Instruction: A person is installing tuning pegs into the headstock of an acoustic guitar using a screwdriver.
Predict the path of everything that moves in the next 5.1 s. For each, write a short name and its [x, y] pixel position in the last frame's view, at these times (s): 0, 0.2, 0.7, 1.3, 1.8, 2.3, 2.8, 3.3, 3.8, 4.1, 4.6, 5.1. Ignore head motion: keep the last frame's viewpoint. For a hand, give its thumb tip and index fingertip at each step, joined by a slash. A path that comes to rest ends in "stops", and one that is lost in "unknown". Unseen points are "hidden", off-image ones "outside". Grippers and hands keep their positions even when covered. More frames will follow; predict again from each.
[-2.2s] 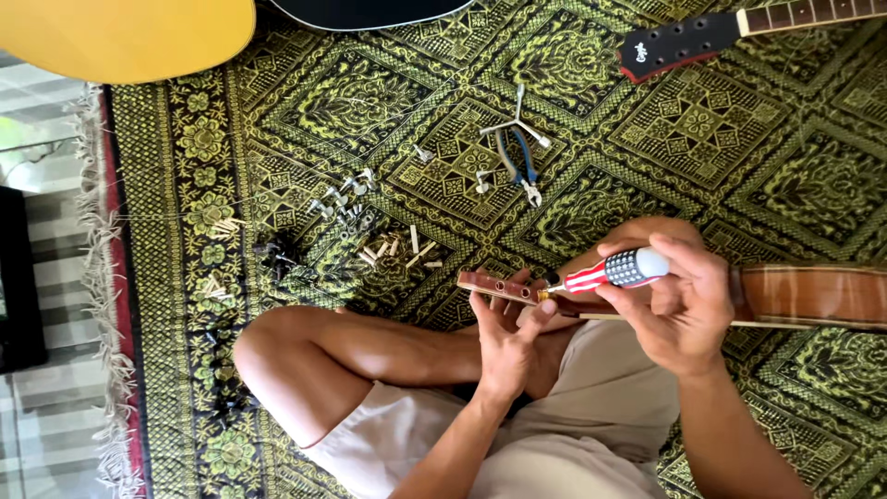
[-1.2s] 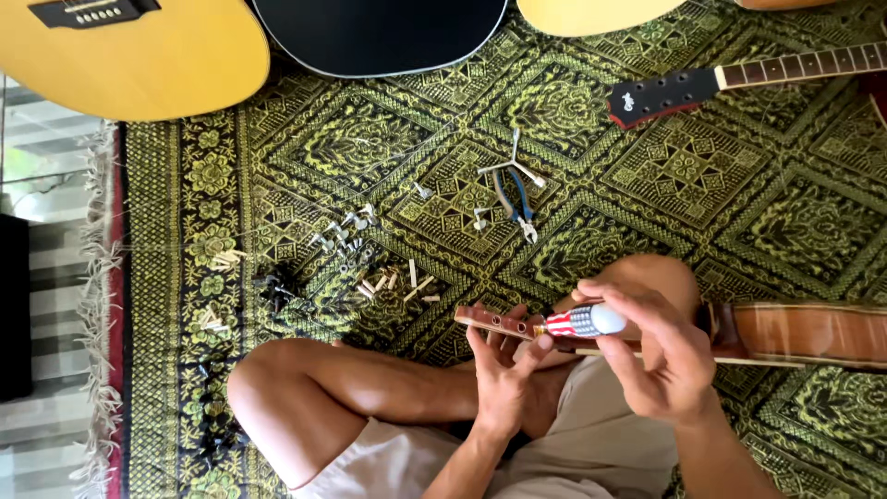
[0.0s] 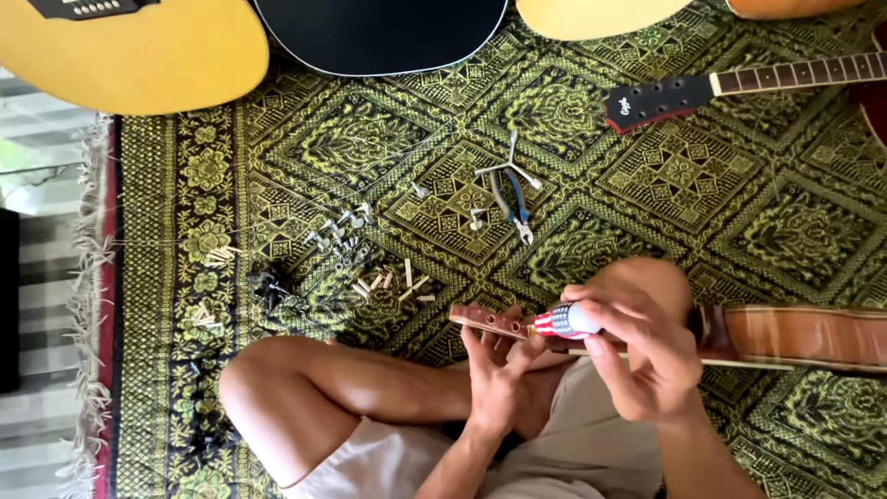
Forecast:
right hand: [593, 341]/[587, 305] [594, 336]/[584, 305] [595, 337]/[585, 308] [592, 339]/[585, 310] [594, 336]/[587, 307] [601, 334]/[600, 307] [597, 341]/[605, 317] [595, 342]/[603, 320] [598, 341]/[597, 318] [592, 344]/[594, 324] stops

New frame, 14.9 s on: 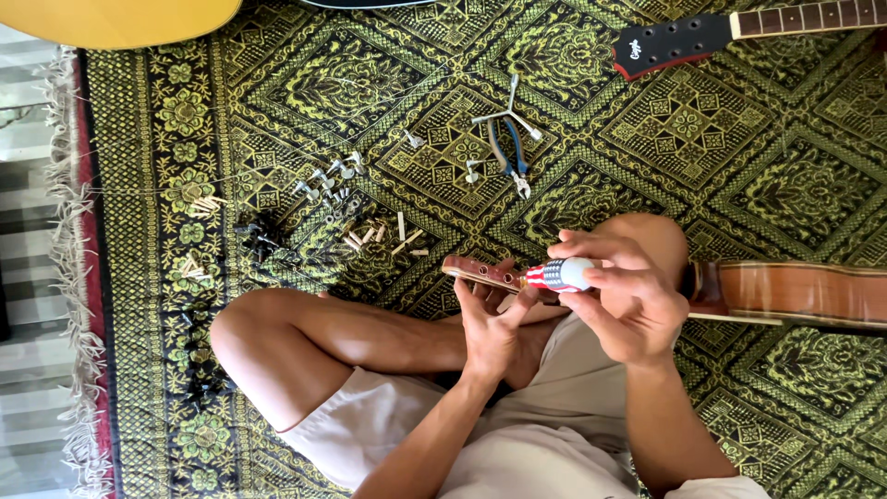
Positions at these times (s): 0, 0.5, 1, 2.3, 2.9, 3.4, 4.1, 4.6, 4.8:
American flag pattern screwdriver: [557, 274] [557, 273] [557, 273] [560, 277] [557, 274] [558, 276] [577, 274] [631, 259] [642, 263]
left hand: [534, 290]/[474, 263] [533, 289]/[471, 263] [532, 290]/[473, 263] [533, 290]/[470, 264] [533, 290]/[472, 263] [532, 289]/[470, 262] [534, 293]/[477, 263] [425, 306]/[436, 294] [279, 224]/[295, 229]
right hand: [563, 297]/[584, 279] [560, 297]/[578, 280] [564, 298]/[582, 279] [548, 294]/[587, 281] [563, 295]/[582, 277] [555, 293]/[582, 278] [574, 288]/[608, 271] [664, 260]/[698, 220] [675, 264]/[704, 222]

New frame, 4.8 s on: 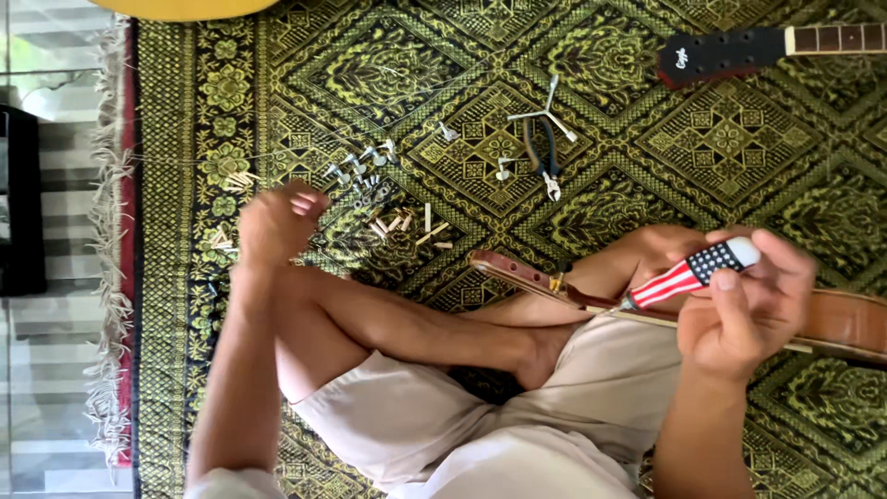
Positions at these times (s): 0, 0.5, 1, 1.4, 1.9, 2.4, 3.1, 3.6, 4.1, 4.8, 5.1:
American flag pattern screwdriver: [687, 274] [668, 279] [669, 286] [670, 283] [671, 272] [704, 296] [692, 304] [679, 313] [686, 314] [682, 319] [666, 320]
tiny screw: hidden hidden hidden hidden hidden hidden [565, 311] [572, 308] [588, 316] [582, 323] [582, 334]
left hand: [316, 203]/[331, 209] [313, 247]/[292, 235] [314, 244]/[304, 237] [326, 239]/[312, 241] [363, 216]/[361, 213] [545, 309]/[550, 292] [555, 322]/[544, 286] [571, 320]/[569, 281] [577, 327]/[574, 295] [564, 326]/[568, 302] [569, 336]/[575, 313]
right hand: [723, 278]/[758, 238] [700, 281]/[731, 241] [702, 288]/[731, 251] [706, 281]/[730, 245] [708, 270]/[744, 238] [754, 312]/[824, 274] [734, 317]/[807, 289] [710, 333]/[782, 307] [719, 329]/[781, 307] [714, 332]/[771, 311] [699, 337]/[748, 302]

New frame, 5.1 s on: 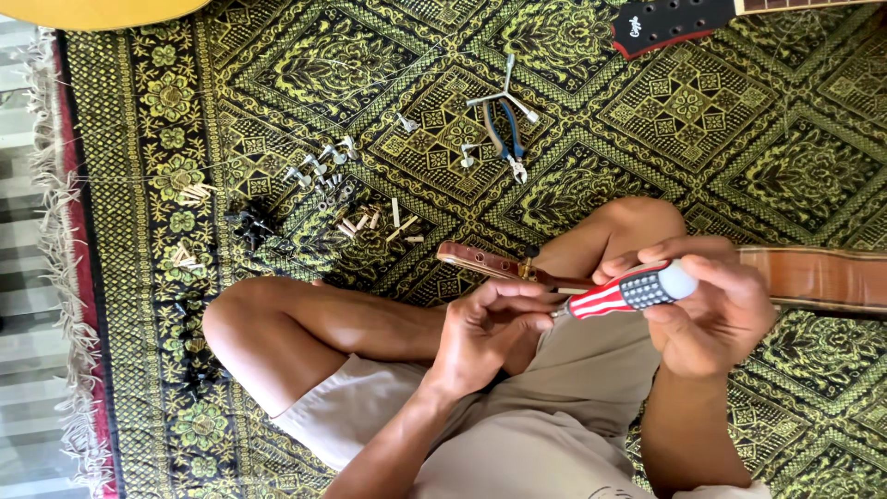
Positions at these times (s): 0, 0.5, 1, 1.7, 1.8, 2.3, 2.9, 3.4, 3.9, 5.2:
American flag pattern screwdriver: [624, 292] [617, 294] [626, 272] [637, 272] [640, 275] [633, 259] [529, 337] [542, 328] [544, 325] [552, 318]
tiny screw: [549, 315] [547, 307] [545, 300] hidden hidden hidden hidden [484, 296] [485, 293] [489, 290]
left hand: [537, 318]/[541, 294] [546, 315]/[540, 279] [545, 313]/[533, 266] [530, 292]/[538, 290] [528, 295]/[543, 293] [510, 303]/[510, 294] [465, 283]/[475, 281] [471, 294]/[480, 293] [472, 288]/[480, 286] [462, 294]/[483, 282]
right hand: [657, 306]/[699, 266] [636, 312]/[676, 274] [656, 281]/[695, 240] [669, 283]/[712, 250] [672, 287]/[717, 251] [675, 276]/[719, 245] [537, 355]/[517, 321] [550, 341]/[534, 314] [542, 338]/[542, 308] [545, 326]/[550, 300]

